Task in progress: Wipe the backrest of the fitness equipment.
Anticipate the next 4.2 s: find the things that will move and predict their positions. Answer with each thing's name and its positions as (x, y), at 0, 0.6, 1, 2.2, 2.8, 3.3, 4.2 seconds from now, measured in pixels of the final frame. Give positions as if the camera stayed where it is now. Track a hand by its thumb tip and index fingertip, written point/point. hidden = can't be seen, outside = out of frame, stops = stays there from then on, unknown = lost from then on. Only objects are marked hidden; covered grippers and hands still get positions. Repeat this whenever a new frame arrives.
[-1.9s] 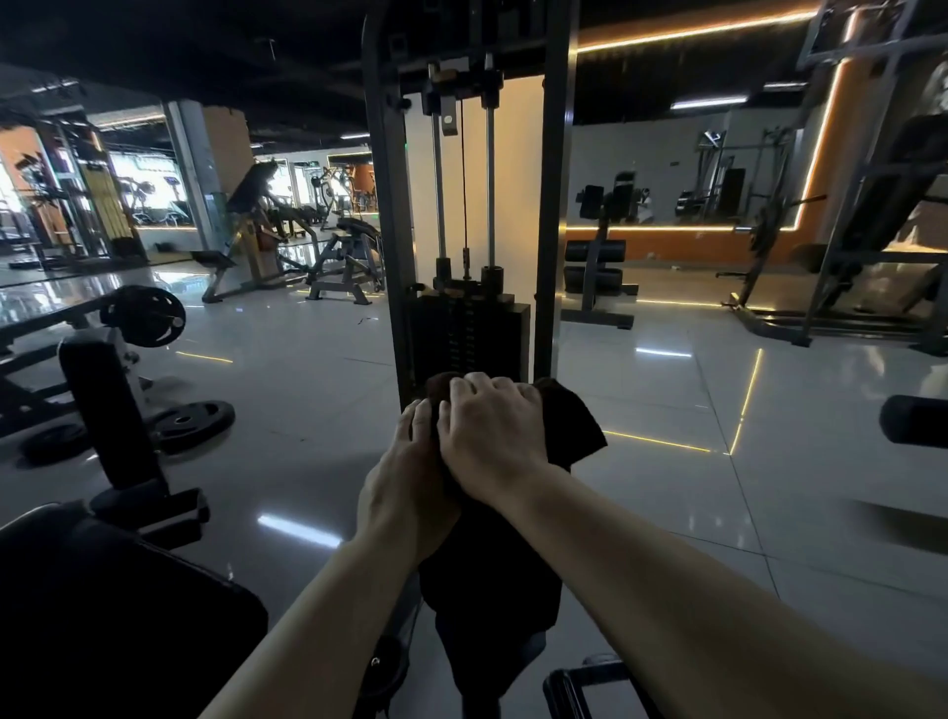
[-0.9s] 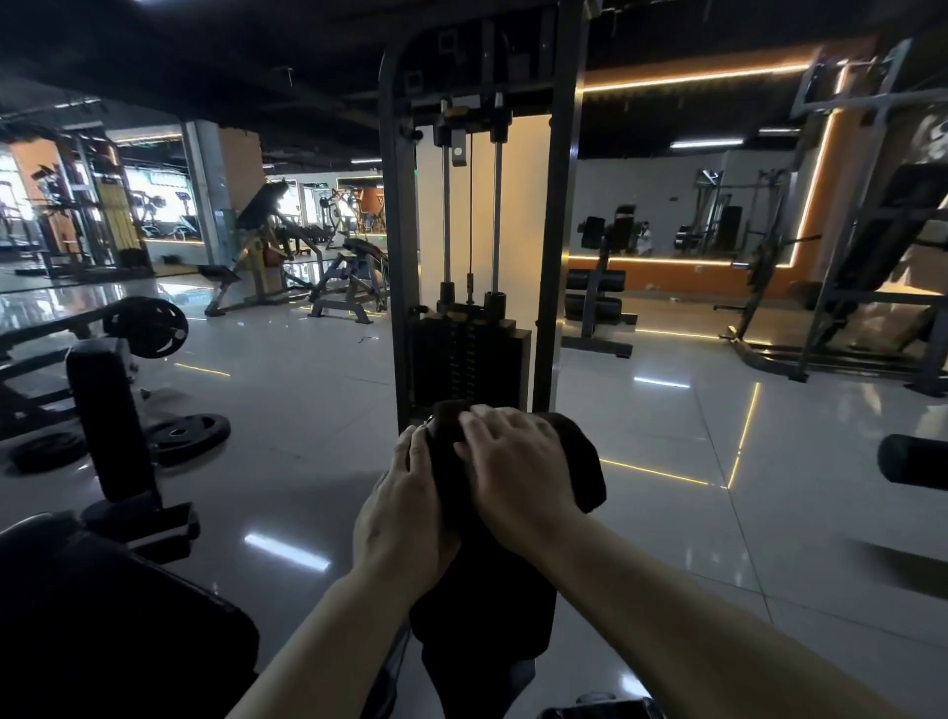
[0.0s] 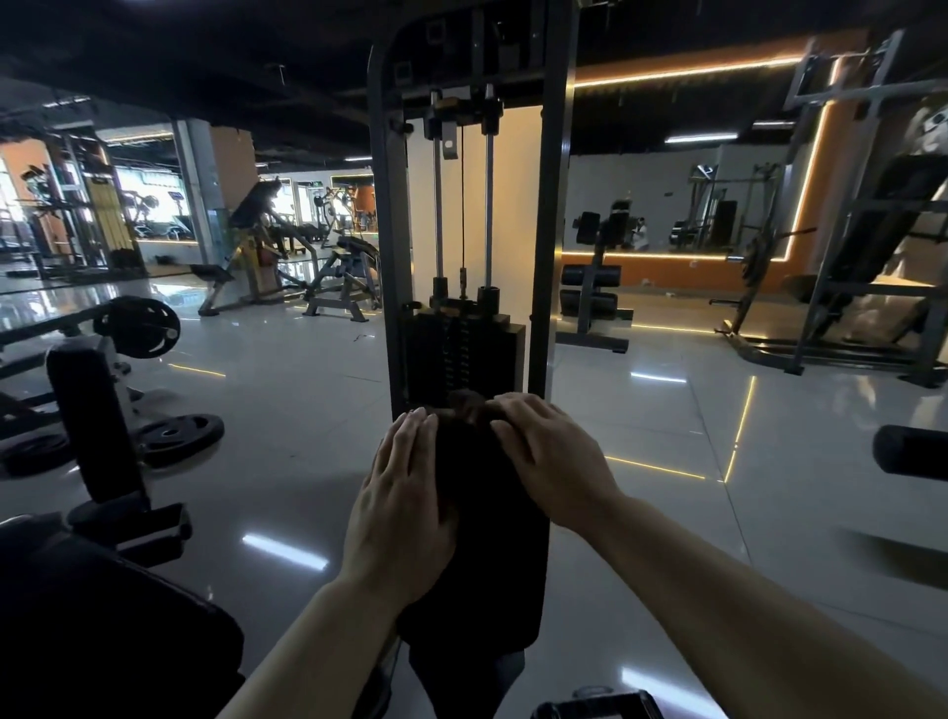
dark brown cleaning cloth: (507, 460) (508, 491) (495, 459) (500, 458) (520, 556) (513, 552) (511, 595)
left hand: (459, 480)/(431, 410) (452, 467)/(434, 418) (458, 464)/(437, 415) stops
right hand: (490, 419)/(483, 405) (503, 531)/(510, 475) (489, 436)/(499, 391) (480, 438)/(482, 399) (489, 555)/(531, 491) (481, 554)/(508, 505) (484, 610)/(503, 553)

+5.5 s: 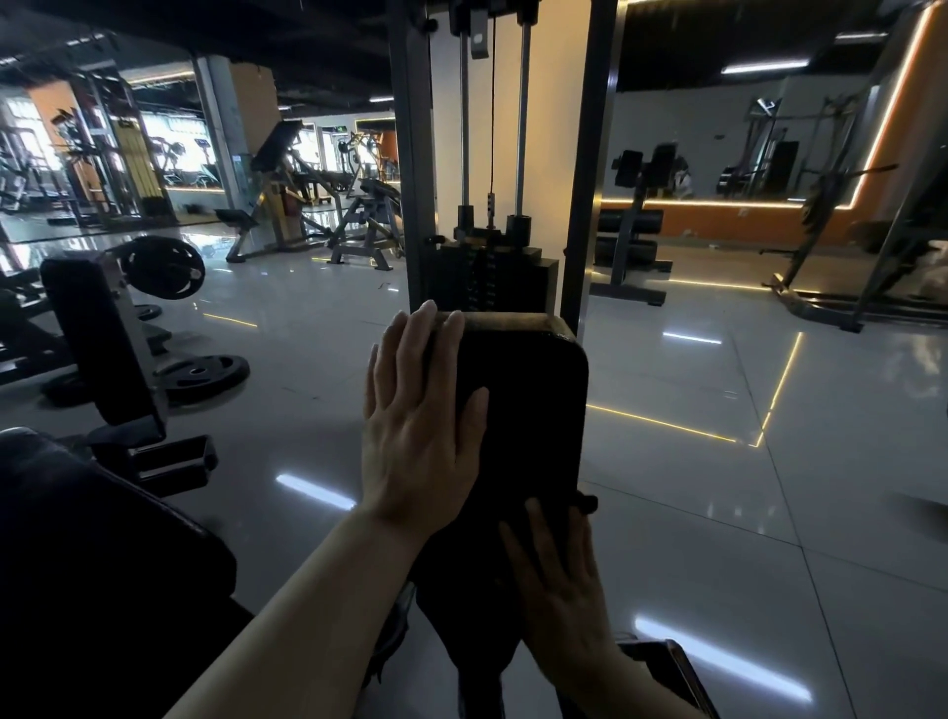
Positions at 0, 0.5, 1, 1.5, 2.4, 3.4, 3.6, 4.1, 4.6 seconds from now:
dark brown cleaning cloth: (530, 556) (530, 417) (498, 381) (509, 504) (419, 439) (411, 426) (409, 435) (421, 485) (414, 400)
left hand: (474, 382)/(443, 314) (462, 429)/(431, 353) (406, 447)/(382, 384) (523, 529)/(496, 460) (473, 418)/(394, 387) (461, 418)/(381, 371) (444, 425)/(382, 375) (462, 483)/(393, 437) (438, 395)/(373, 352)
right hand: (491, 570)/(503, 512) (492, 468)/(512, 402) (461, 403)/(474, 324) (492, 541)/(476, 486) (516, 387)/(539, 326) (547, 383)/(547, 326) (548, 382)/(549, 320) (543, 384)/(550, 330) (542, 381)/(549, 328)

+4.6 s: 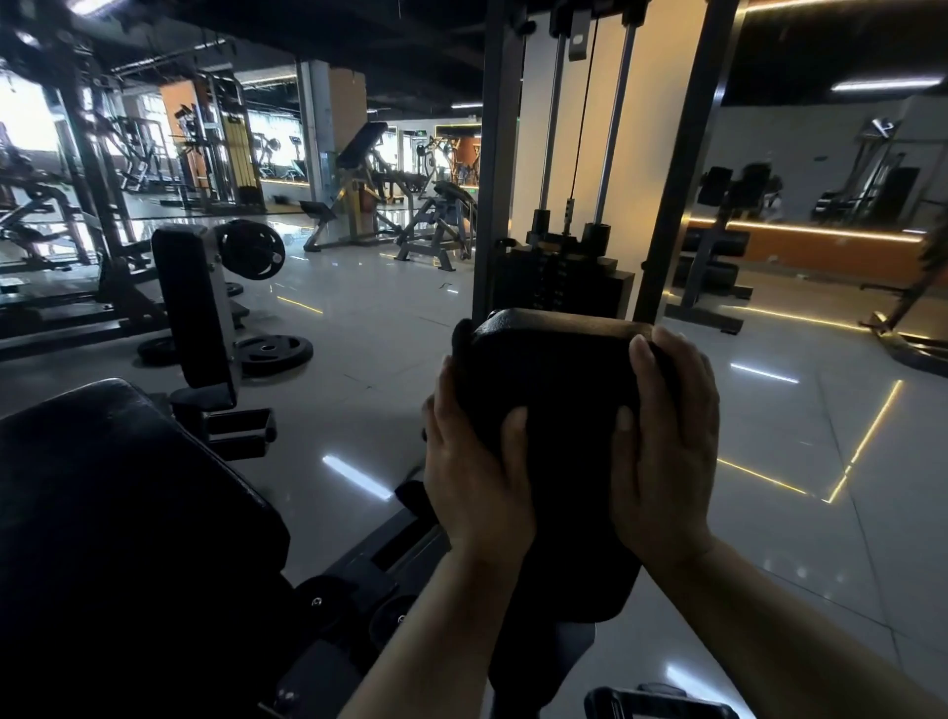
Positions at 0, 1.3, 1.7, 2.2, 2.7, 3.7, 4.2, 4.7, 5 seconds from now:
dark brown cleaning cloth: (489, 400) (493, 392) (528, 368) (662, 371) (627, 375) (614, 560) hidden hidden hidden
left hand: (517, 397)/(450, 345) (532, 383)/(454, 328) (651, 316)/(609, 332) (664, 291)/(668, 237) (571, 330)/(558, 289) (563, 338)/(562, 309) unknown
right hand: (633, 397)/(648, 339) (639, 403)/(648, 335) (698, 399)/(715, 318) (793, 307)/(732, 259) (663, 374)/(669, 329) (590, 552)/(641, 506) unknown

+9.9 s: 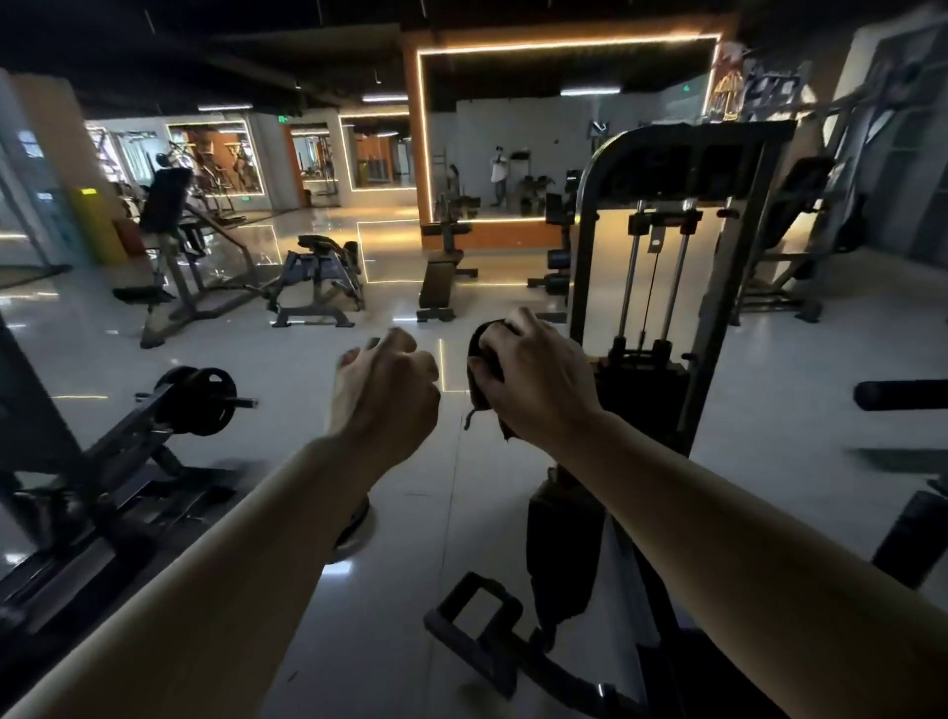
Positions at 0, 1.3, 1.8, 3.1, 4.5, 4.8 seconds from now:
dark brown cleaning cloth: (495, 374) (565, 445) (557, 478) (565, 512) stops
left hand: (425, 372)/(433, 367) (547, 456)/(556, 451) (541, 515)/(536, 466) (561, 541)/(552, 481) (558, 543)/(548, 484) (559, 534)/(556, 487)
right hand: (475, 353)/(486, 335) (567, 436)/(567, 431) (559, 467)/(561, 457) (571, 493)/(579, 489) (548, 485)/(556, 484) (573, 509)/(590, 493)

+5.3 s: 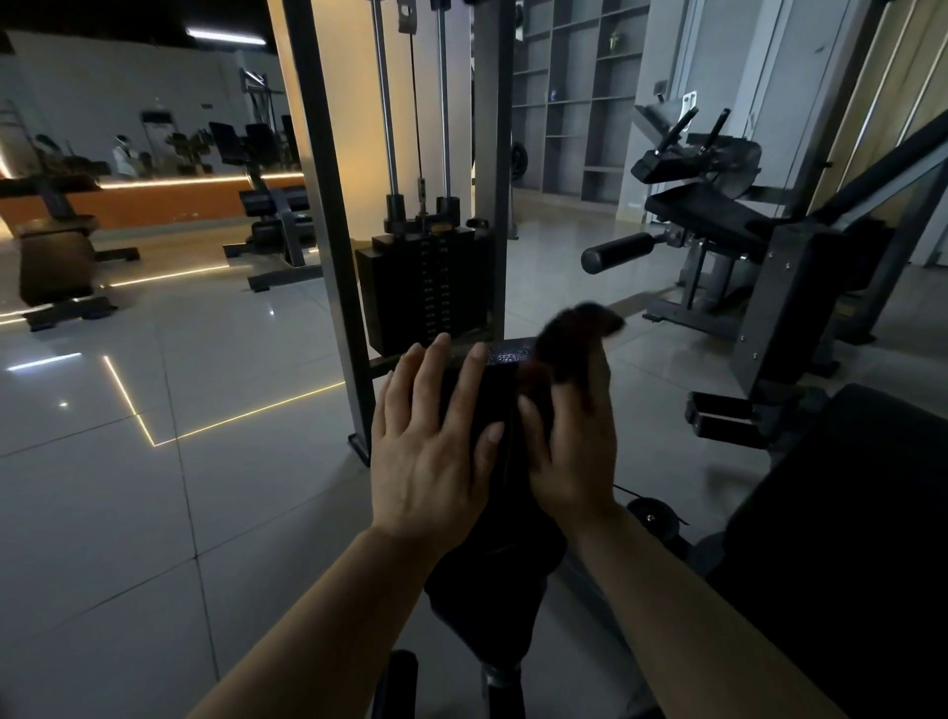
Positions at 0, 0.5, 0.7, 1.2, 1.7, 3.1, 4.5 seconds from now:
dark brown cleaning cloth: (566, 378) (581, 459) (544, 400) (565, 427) (545, 498) (559, 475) (553, 388)
left hand: (498, 411)/(467, 340) (486, 406)/(462, 341) (484, 406)/(461, 343) (482, 406)/(463, 344) (482, 406)/(463, 344) (481, 433)/(461, 368) (476, 431)/(460, 370)
right hand: (535, 388)/(546, 348) (534, 450)/(571, 398) (542, 404)/(565, 349) (551, 421)/(590, 375) (519, 492)/(575, 439) (526, 468)/(554, 411) (546, 396)/(582, 344)

